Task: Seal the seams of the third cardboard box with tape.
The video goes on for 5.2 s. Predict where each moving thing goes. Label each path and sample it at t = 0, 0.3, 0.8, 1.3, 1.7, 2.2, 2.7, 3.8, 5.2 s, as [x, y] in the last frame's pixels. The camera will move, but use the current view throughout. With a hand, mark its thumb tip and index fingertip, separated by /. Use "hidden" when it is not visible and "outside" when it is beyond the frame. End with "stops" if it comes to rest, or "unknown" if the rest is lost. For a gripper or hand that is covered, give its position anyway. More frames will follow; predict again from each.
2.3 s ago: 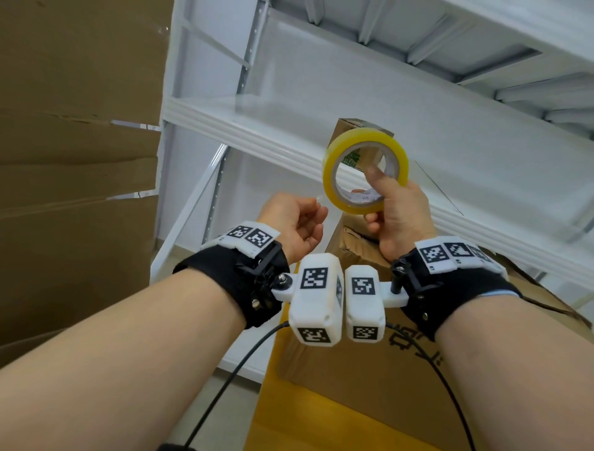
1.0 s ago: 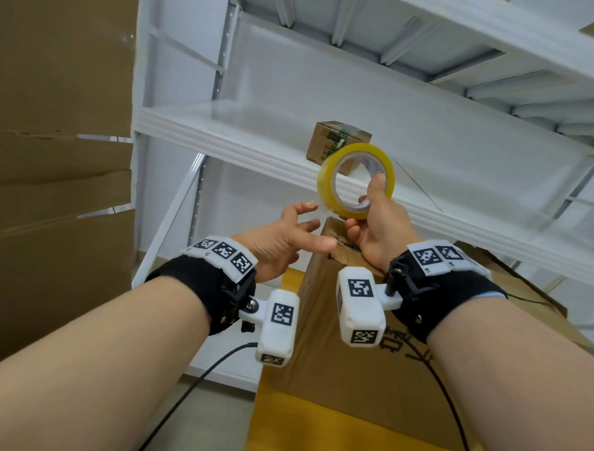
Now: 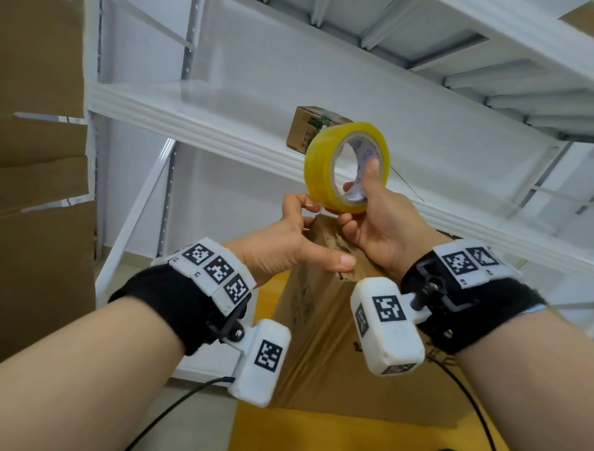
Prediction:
yellow roll of clear tape: [347, 167] [342, 172] [348, 172] [350, 178] [341, 168] [341, 169] [344, 170] [359, 168] [358, 173]
left hand: [350, 265]/[322, 209] [349, 246]/[317, 212] [344, 238]/[316, 211] [334, 228]/[315, 208] [327, 236]/[313, 209] [299, 197]/[303, 211] [297, 211]/[302, 215] [297, 217]/[297, 213] [284, 234]/[284, 229]
right hand: [368, 159]/[342, 190] [359, 166]/[340, 188] [337, 190]/[345, 199] [344, 200]/[347, 203] [338, 187]/[340, 192] [349, 172]/[349, 172] [345, 178]/[344, 183] [364, 163]/[354, 177] [360, 154]/[349, 182]

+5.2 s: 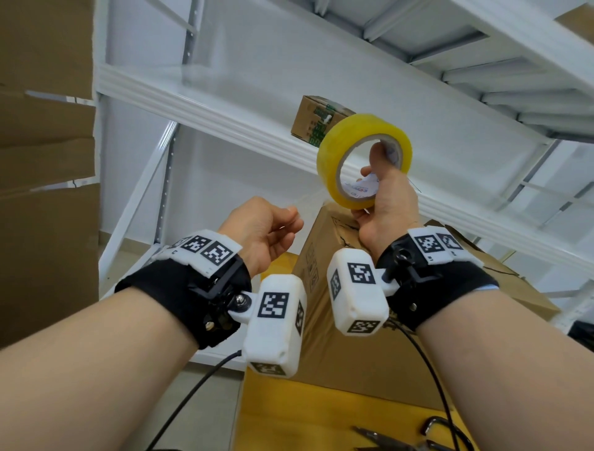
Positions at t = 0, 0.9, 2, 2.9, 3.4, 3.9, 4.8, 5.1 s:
yellow roll of clear tape: [365, 161] [361, 176] [358, 178] [357, 178] [356, 177] [355, 178] [364, 177] [362, 177]
left hand: [294, 216]/[294, 212] [305, 248]/[300, 246] [311, 249]/[286, 241] [321, 235]/[329, 223] [356, 234]/[343, 189] [354, 234]/[341, 187] [356, 226]/[348, 196] [357, 225]/[345, 194]
right hand: [368, 143]/[356, 169] [361, 155]/[365, 165] [357, 157]/[364, 166] [359, 156]/[366, 168] [356, 157]/[364, 171] [356, 164]/[363, 170] [363, 175]/[372, 173] [362, 174]/[374, 175]

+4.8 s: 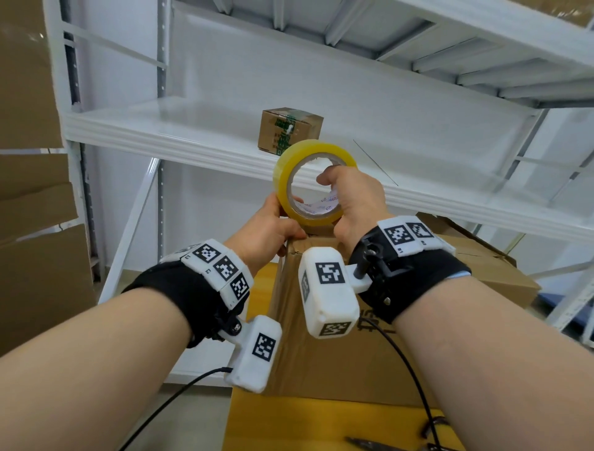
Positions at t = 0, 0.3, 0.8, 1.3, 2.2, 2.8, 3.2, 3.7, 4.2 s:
yellow roll of clear tape: [316, 182] [314, 183] [320, 186] [352, 189] [348, 203] stops
left hand: [310, 233]/[305, 203] [310, 231]/[301, 201] [314, 230]/[300, 201] [308, 231]/[302, 221] [304, 230]/[307, 231] [305, 229]/[309, 230] [305, 230]/[311, 231] [302, 227]/[308, 222] [303, 228]/[310, 240]
right hand: [314, 181]/[324, 177] [313, 180]/[325, 179] [325, 180]/[331, 182] [355, 185]/[373, 179] [345, 198]/[359, 194] [345, 195]/[357, 198] [341, 194]/[356, 200] stops

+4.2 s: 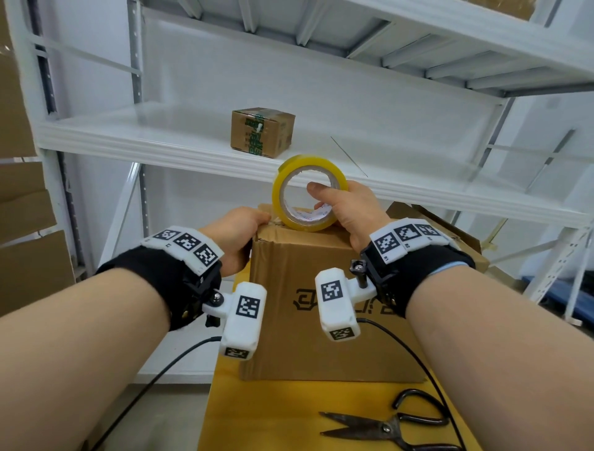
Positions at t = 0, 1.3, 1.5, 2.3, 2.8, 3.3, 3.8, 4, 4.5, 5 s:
yellow roll of clear tape: [310, 193] [299, 192] [301, 191] [317, 192] [313, 194] [313, 192] [300, 188] [298, 188] [325, 193] [321, 194]
large cardboard box with black lettering: [335, 305] [327, 307] [329, 306] [329, 308] [330, 310] [331, 307] [321, 307] stops
left hand: [268, 219]/[278, 231] [273, 216]/[281, 216] [269, 214]/[287, 212] [264, 215]/[282, 215] [279, 212]/[278, 212] [286, 254]/[291, 221] [271, 263]/[272, 202] [278, 267]/[273, 205] [281, 268]/[269, 202] [298, 274]/[291, 209]
right hand: [305, 183]/[316, 192] [288, 198]/[301, 199] [305, 195]/[306, 197] [332, 175]/[324, 181] [322, 177]/[320, 182] [322, 175]/[321, 188] [306, 172]/[308, 183] [306, 174]/[308, 183] [330, 172]/[335, 184] [329, 184]/[332, 185]

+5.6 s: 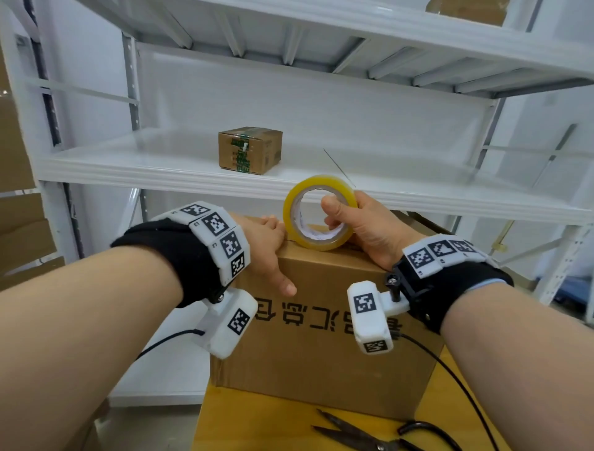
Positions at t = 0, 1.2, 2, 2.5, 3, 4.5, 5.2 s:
yellow roll of clear tape: [320, 212] [324, 212] [334, 212] [351, 214] [347, 215] [326, 211] [339, 213]
large cardboard box with black lettering: [317, 322] [316, 321] [321, 322] [323, 321] [322, 322] [299, 318] [298, 318]
left hand: [293, 292]/[283, 224] [293, 293]/[289, 229] [313, 280]/[303, 227] [314, 280]/[303, 226] [341, 284]/[329, 234] [316, 294]/[312, 232] [326, 291]/[309, 231]
right hand: [320, 200]/[326, 204] [326, 208]/[333, 199] [340, 197]/[341, 208] [352, 195]/[364, 206] [344, 205]/[353, 210] [319, 204]/[332, 207] [342, 206]/[348, 202]

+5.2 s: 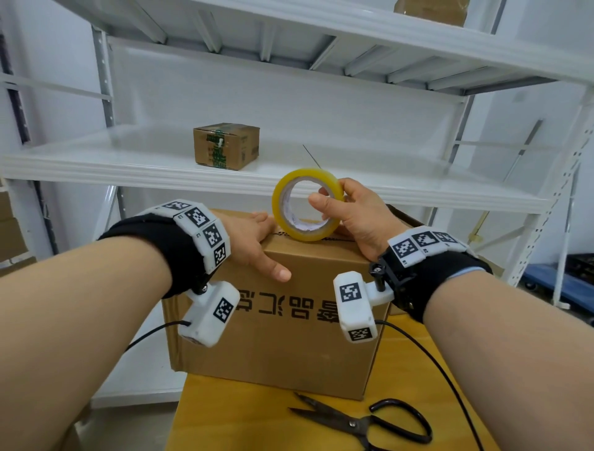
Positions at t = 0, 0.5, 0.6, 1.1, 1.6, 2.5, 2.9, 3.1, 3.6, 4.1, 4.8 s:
yellow roll of clear tape: [308, 205] [322, 205] [319, 207] [319, 207] [340, 206] [341, 212] [337, 209] [328, 207] [325, 205] [346, 209] [354, 208]
left hand: [295, 277]/[282, 223] [299, 277]/[281, 216] [311, 283]/[297, 224] [313, 281]/[300, 226] [305, 281]/[290, 219] [321, 282]/[315, 224] [300, 279]/[310, 218] [304, 286]/[303, 225] [309, 283]/[304, 226] [326, 286]/[314, 225] [328, 285]/[314, 227]
right hand: [310, 198]/[317, 193] [324, 197]/[327, 191] [321, 197]/[325, 190] [319, 202]/[330, 203] [342, 189]/[350, 199] [335, 222]/[350, 207] [332, 225]/[338, 221] [326, 232]/[331, 221] [335, 216]/[339, 213] [361, 218]/[363, 212] [370, 210]/[368, 212]

